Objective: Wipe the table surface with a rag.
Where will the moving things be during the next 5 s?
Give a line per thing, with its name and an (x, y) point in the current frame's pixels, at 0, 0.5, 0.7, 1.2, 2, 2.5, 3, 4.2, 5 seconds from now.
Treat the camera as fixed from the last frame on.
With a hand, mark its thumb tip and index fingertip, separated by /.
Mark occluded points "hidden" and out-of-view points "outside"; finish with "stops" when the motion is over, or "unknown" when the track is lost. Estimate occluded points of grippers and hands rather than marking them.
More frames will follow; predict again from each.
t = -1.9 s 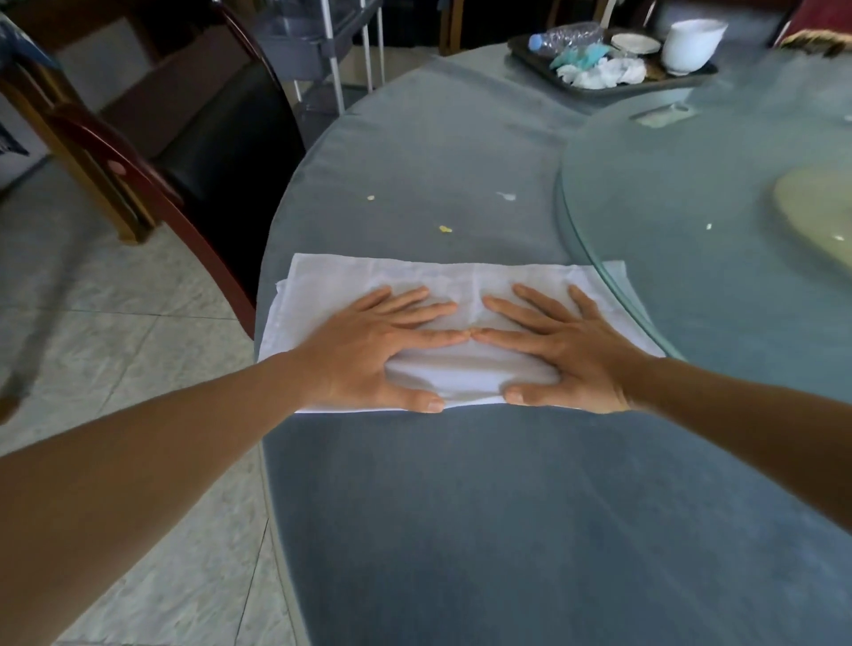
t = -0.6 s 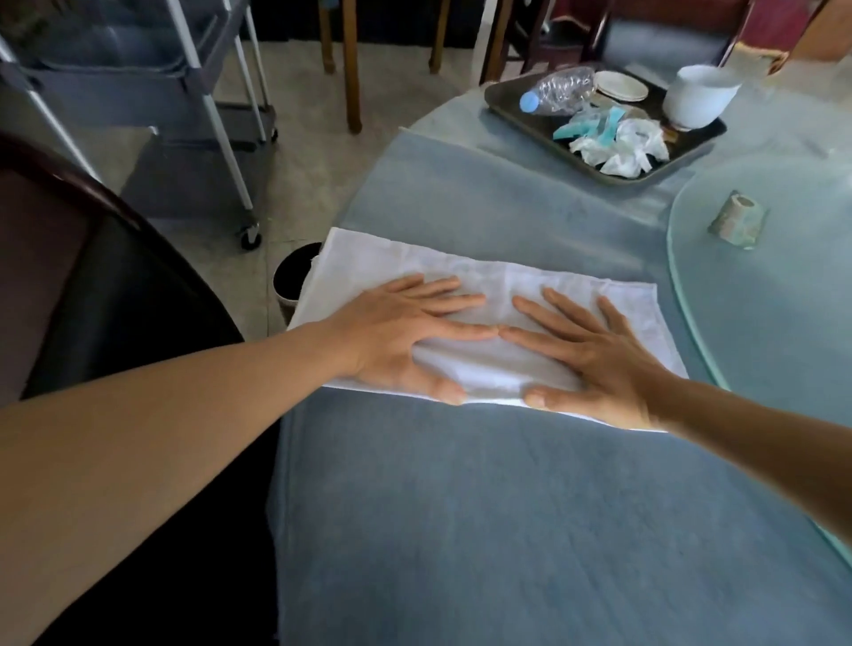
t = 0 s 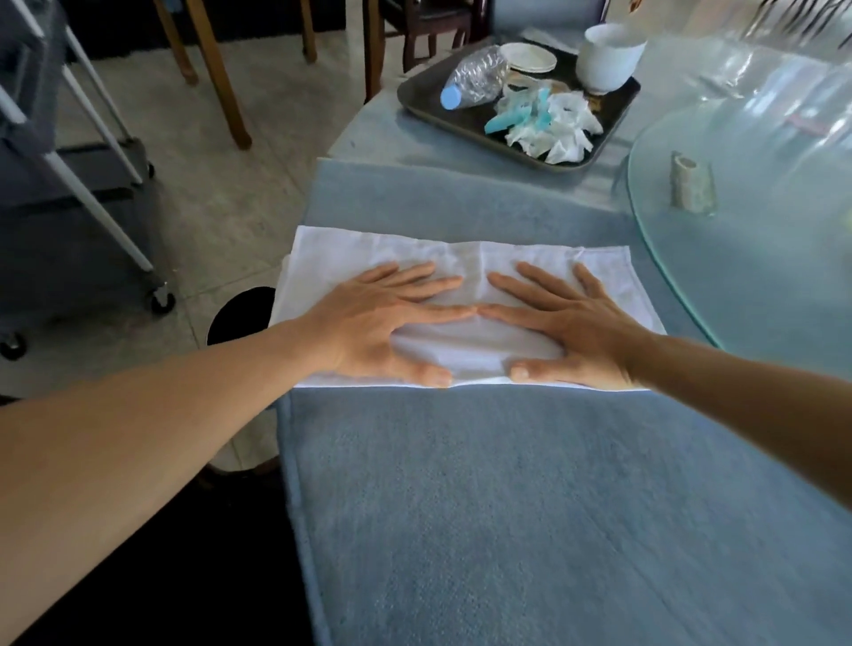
white rag: (466, 309) (439, 223) (435, 223) (425, 216) (426, 211) (446, 218) (455, 223) (458, 205) (460, 119)
left hand: (450, 377)/(480, 308) (412, 267)/(450, 223) (411, 260)/(451, 217) (405, 248)/(448, 208) (400, 242)/(443, 211) (401, 252)/(442, 220) (402, 256)/(445, 223) (486, 168)/(493, 176) (492, 80)/(488, 85)
right hand: (511, 367)/(481, 300) (465, 274)/(455, 220) (465, 271)/(456, 217) (456, 267)/(457, 214) (437, 253)/(458, 223) (436, 261)/(462, 231) (437, 259)/(467, 232) (453, 239)/(462, 262) (450, 181)/(445, 164)

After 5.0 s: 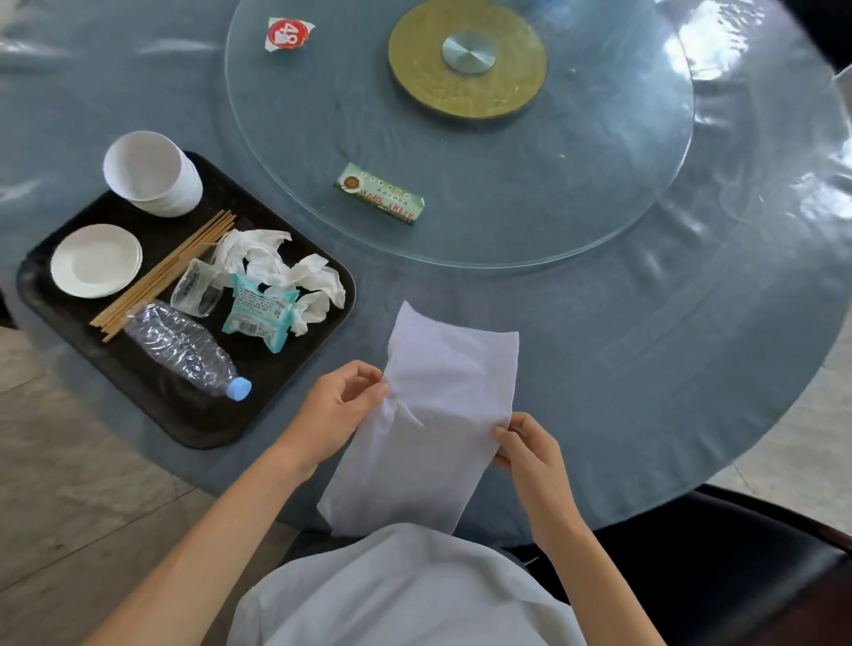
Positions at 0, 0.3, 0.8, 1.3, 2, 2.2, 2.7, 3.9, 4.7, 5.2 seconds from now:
white rag: (433, 420) (430, 444) (445, 421) (468, 405) (459, 392) (464, 368) (474, 244) (465, 224) (459, 219) (478, 95)
left hand: (387, 385)/(389, 388) (387, 383)/(389, 386) (391, 387)/(400, 369) (401, 399)/(410, 375) (411, 362)/(391, 344) (418, 371)/(421, 316) (430, 182)/(434, 170) (437, 219)/(445, 200) (380, 192)/(369, 176) (368, 190)/(353, 168)
right hand: (498, 435)/(487, 438) (495, 428)/(479, 417) (500, 399)/(506, 354) (529, 400)/(509, 364) (509, 405)/(519, 363) (532, 379)/(532, 341) (572, 204)/(564, 210) (507, 224)/(507, 199) (440, 245)/(423, 226) (453, 79)/(446, 71)

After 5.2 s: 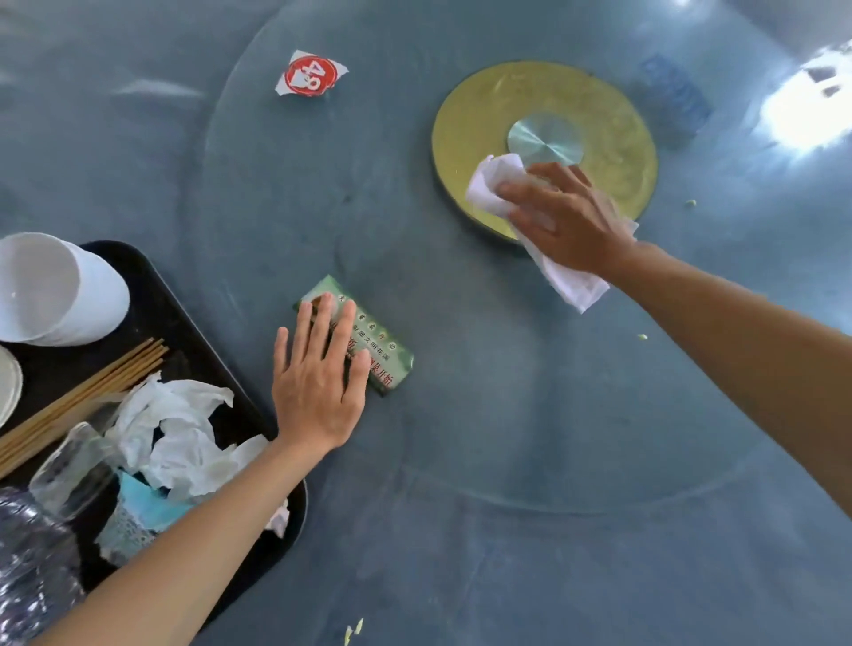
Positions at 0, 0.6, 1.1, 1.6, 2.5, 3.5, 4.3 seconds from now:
white rag: (549, 229) (436, 339) (554, 165) (470, 442) (499, 417) (562, 320) (562, 321)
glass turntable with gold hub: (545, 149) (545, 154) (544, 152) (546, 154) (548, 158) (544, 159) (540, 178)
left hand: (357, 350)/(344, 306) (313, 288)/(307, 249) (390, 310)/(366, 268) (350, 259)/(335, 220) (389, 283)/(391, 248) (438, 293)/(426, 255) (438, 300)/(428, 266)
right hand: (513, 205)/(506, 184) (404, 344)/(391, 308) (520, 145)/(519, 122) (454, 465)/(444, 462) (482, 447)/(491, 445) (551, 315)/(515, 303) (556, 317)/(528, 300)

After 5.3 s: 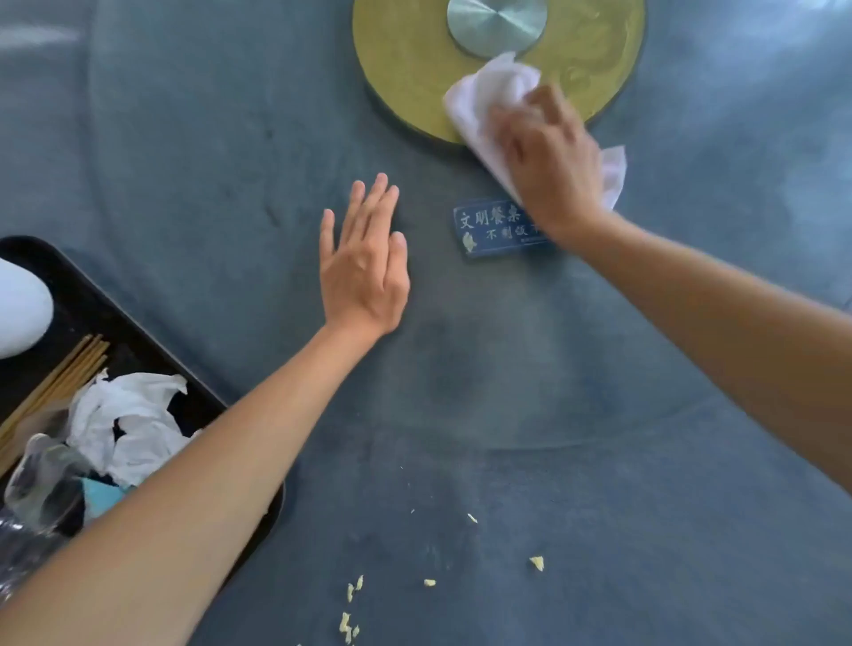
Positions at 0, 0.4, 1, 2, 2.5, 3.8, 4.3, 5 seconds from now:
white rag: (526, 140) (527, 194) (470, 384) (535, 116) (522, 197) (638, 538) (513, 509) (414, 532)
glass turntable with gold hub: (497, 37) (497, 34) (498, 40) (495, 20) (495, 22) (507, 96) stops
left hand: (390, 237)/(393, 190) (362, 209)/(361, 174) (319, 218)/(326, 170) (385, 277)/(346, 234) (366, 260)/(350, 213) (355, 486)/(347, 421) (334, 513)/(361, 448) (323, 548)/(351, 496)
right hand: (524, 139)/(514, 113) (500, 220)/(490, 180) (457, 398)/(426, 380) (523, 104)/(515, 93) (489, 219)/(476, 191) (629, 537)/(634, 486) (499, 538)/(487, 475) (402, 540)/(350, 524)

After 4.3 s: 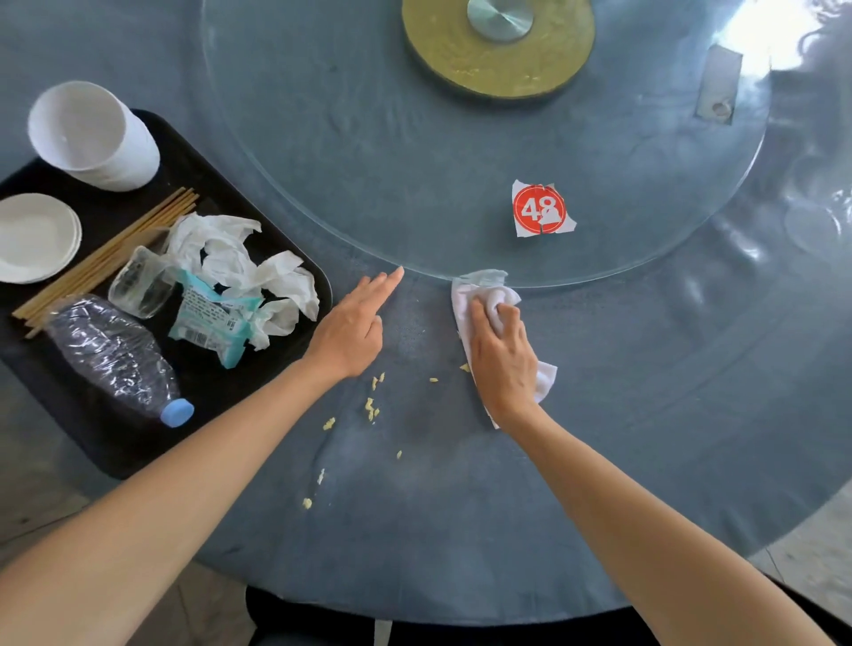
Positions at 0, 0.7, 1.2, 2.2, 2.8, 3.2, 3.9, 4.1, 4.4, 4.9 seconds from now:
white rag: (495, 344) (435, 322) (414, 398) (435, 329) (404, 383) (397, 340) (401, 332) stops
black trash bin with metal rim: hidden (285, 599) (285, 599) (285, 599) (285, 599) (285, 599) (285, 599) (285, 599) (295, 593) (287, 644)
left hand: (370, 316)/(396, 268) (365, 330)/(389, 291) (341, 420)/(360, 386) (348, 354)/(380, 324) (321, 441)/(350, 399) (339, 449)/(349, 398) outside outside (296, 635)/(283, 633) outside
right hand: (484, 363)/(479, 312) (419, 336)/(383, 320) (393, 416)/(349, 410) (408, 351)/(378, 337) (393, 437)/(361, 424) (393, 427)/(367, 394) outside (319, 635)/(321, 586) (337, 602)/(334, 560) outside/(326, 604)

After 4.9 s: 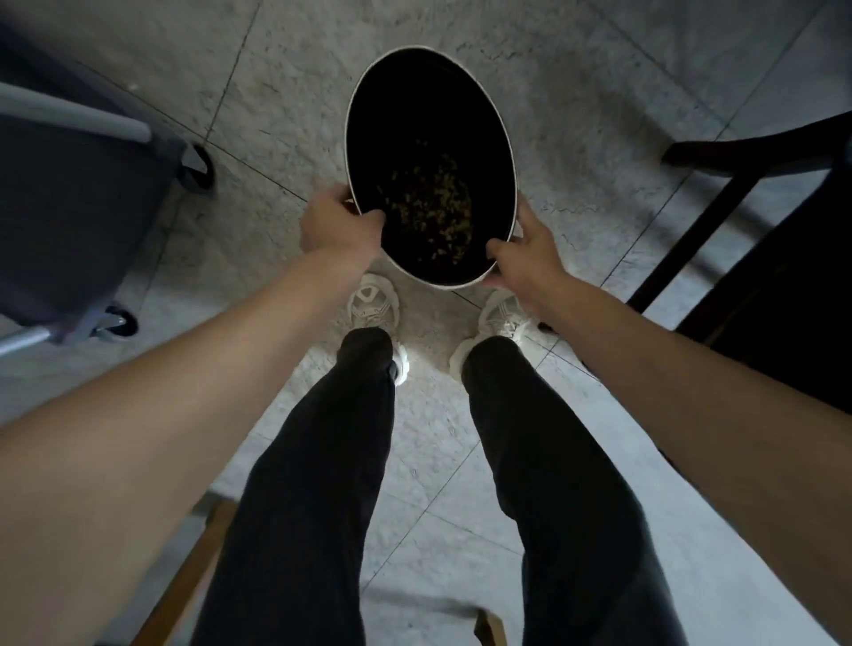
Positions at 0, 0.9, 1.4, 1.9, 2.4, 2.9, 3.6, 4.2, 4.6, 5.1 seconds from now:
black trash bin with metal rim: (430, 169) hidden outside outside outside outside outside outside outside outside

